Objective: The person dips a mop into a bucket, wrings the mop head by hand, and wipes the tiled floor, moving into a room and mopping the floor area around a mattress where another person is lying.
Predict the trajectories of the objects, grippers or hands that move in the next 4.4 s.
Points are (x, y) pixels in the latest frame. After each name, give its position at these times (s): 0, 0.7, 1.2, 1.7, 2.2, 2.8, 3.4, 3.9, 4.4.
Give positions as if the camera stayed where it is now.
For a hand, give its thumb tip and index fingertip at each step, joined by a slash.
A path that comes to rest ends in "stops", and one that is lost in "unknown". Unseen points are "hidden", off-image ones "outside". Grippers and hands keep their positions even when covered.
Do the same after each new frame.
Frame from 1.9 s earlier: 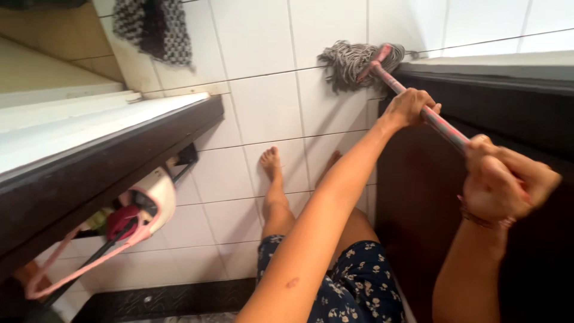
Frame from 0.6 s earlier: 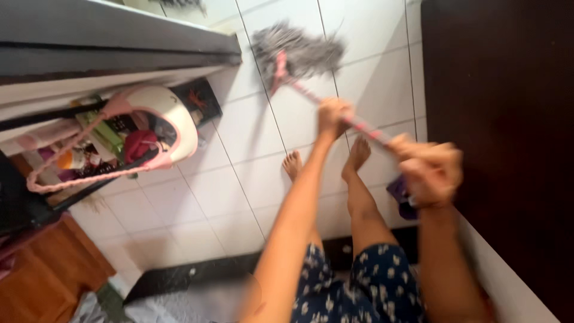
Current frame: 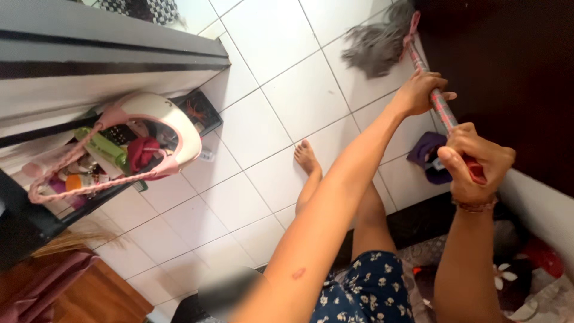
string mop with pink handle: (420, 66) (360, 137) (432, 159) (270, 202) (212, 251) (153, 304) (124, 312) outside outside
left hand: (457, 92)/(437, 95) (394, 137)/(383, 138) (478, 158)/(467, 159) (319, 184)/(312, 189) (263, 225)/(259, 226) (204, 278)/(205, 278) (151, 280)/(153, 287) (143, 317)/(138, 317) outside
right hand: (449, 147)/(454, 152) (490, 187)/(480, 193) (572, 239)/outside (324, 278)/(329, 279) outside outside outside outside outside

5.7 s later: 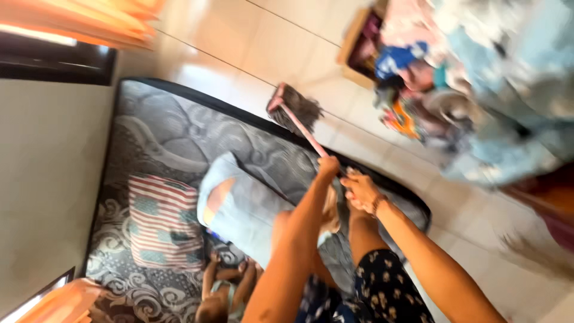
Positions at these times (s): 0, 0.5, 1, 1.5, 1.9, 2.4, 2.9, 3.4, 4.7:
string mop with pink handle: (309, 137) (180, 47) (281, 77) (244, 10) (263, 75) (262, 52) (225, 65) (200, 37) (389, 146)
left hand: (341, 133)/(330, 135) (204, 71)/(204, 77) (289, 110)/(280, 110) (256, 18)/(256, 29) (270, 115)/(263, 111) (267, 48)/(261, 46) (236, 98)/(235, 96) (206, 47)/(200, 47) (392, 176)/(381, 176)
right hand: (346, 166)/(344, 163) (200, 81)/(198, 88) (276, 120)/(273, 126) (238, 28)/(238, 42) (249, 130)/(251, 128) (263, 34)/(262, 50) (220, 115)/(218, 116) (195, 57)/(195, 71) (408, 215)/(400, 210)

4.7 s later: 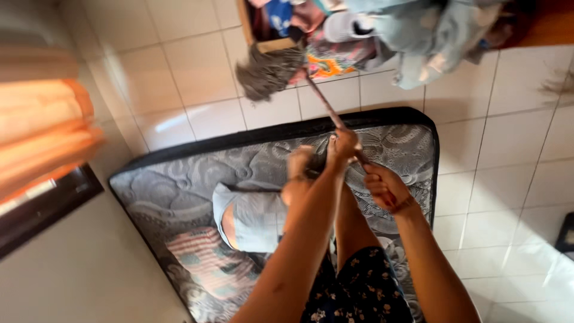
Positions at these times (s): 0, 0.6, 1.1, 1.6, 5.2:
string mop with pink handle: (328, 108) (376, 112) (466, 149) (513, 170) (505, 291)
left hand: (357, 128)/(350, 133) (376, 129)/(376, 138) (468, 170)/(459, 171) (484, 188)/(475, 180) (491, 268)/(487, 263)
right hand: (371, 168)/(363, 166) (384, 154)/(387, 157) (486, 200)/(485, 202) (518, 206)/(519, 205) outside

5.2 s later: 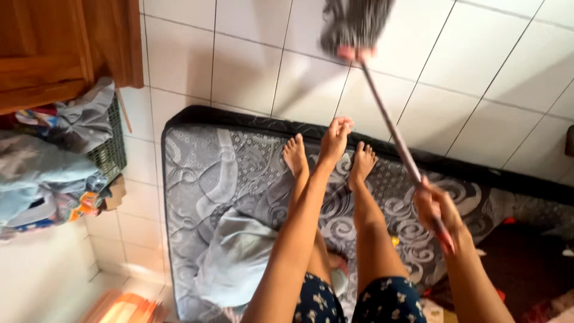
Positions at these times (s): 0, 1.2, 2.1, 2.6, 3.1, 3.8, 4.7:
string mop with pink handle: (387, 121) (315, 118) (239, 93) (270, 100) (501, 132) (343, 123) outside
left hand: (345, 123)/(347, 119) (346, 150)/(340, 147) (271, 103)/(264, 98) (290, 105)/(285, 100) (502, 141)/(498, 137) (338, 118)/(335, 119) outside/(567, 201)
right hand: (424, 173)/(423, 185) (366, 186)/(362, 193) (309, 162)/(307, 140) (332, 145)/(329, 133) outside (426, 161)/(411, 162) outside

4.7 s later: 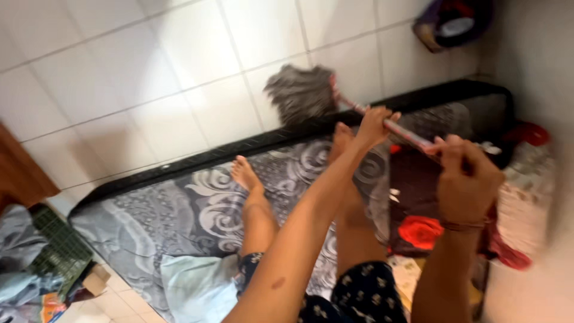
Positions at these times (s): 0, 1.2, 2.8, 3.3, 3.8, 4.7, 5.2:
string mop with pink handle: (359, 109) (226, 86) outside (328, 94) outside outside (388, 78)
left hand: (397, 117)/(389, 116) (253, 106)/(248, 93) (310, 62)/(314, 60) (348, 142)/(351, 141) (303, 18)/(299, 23) (403, 15)/(399, 27) (392, 120)/(369, 108)
right hand: (447, 137)/(431, 147) (294, 124)/(284, 121) outside (367, 164)/(361, 152) (335, 36)/(331, 48) (418, 26)/(413, 37) (410, 146)/(407, 142)

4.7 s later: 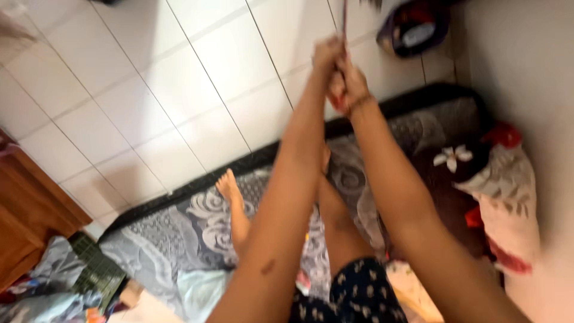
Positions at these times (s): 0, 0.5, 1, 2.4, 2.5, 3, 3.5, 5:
string mop with pink handle: (343, 25) (324, 108) (351, 36) (314, 137) (283, 138) (130, 136) (224, 142) (505, 61)
left hand: (340, 42)/(342, 51) (339, 143)/(320, 132) unknown
right hand: (342, 60)/(338, 71) (346, 170)/(343, 168) (359, 14)/(361, 26) (298, 200)/(293, 214) (269, 207)/(266, 210) (159, 180)/(165, 174) (245, 192)/(249, 187) outside

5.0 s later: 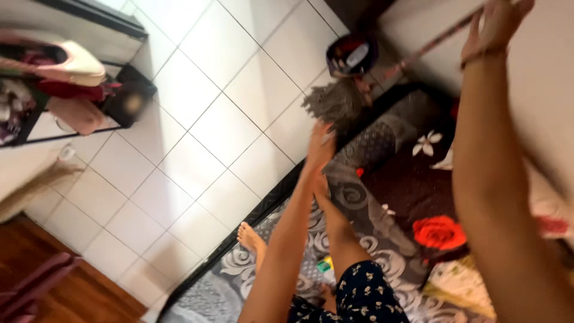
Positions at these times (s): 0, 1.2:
string mop with pink handle: (422, 52) outside
left hand: (334, 133)/(326, 118) outside

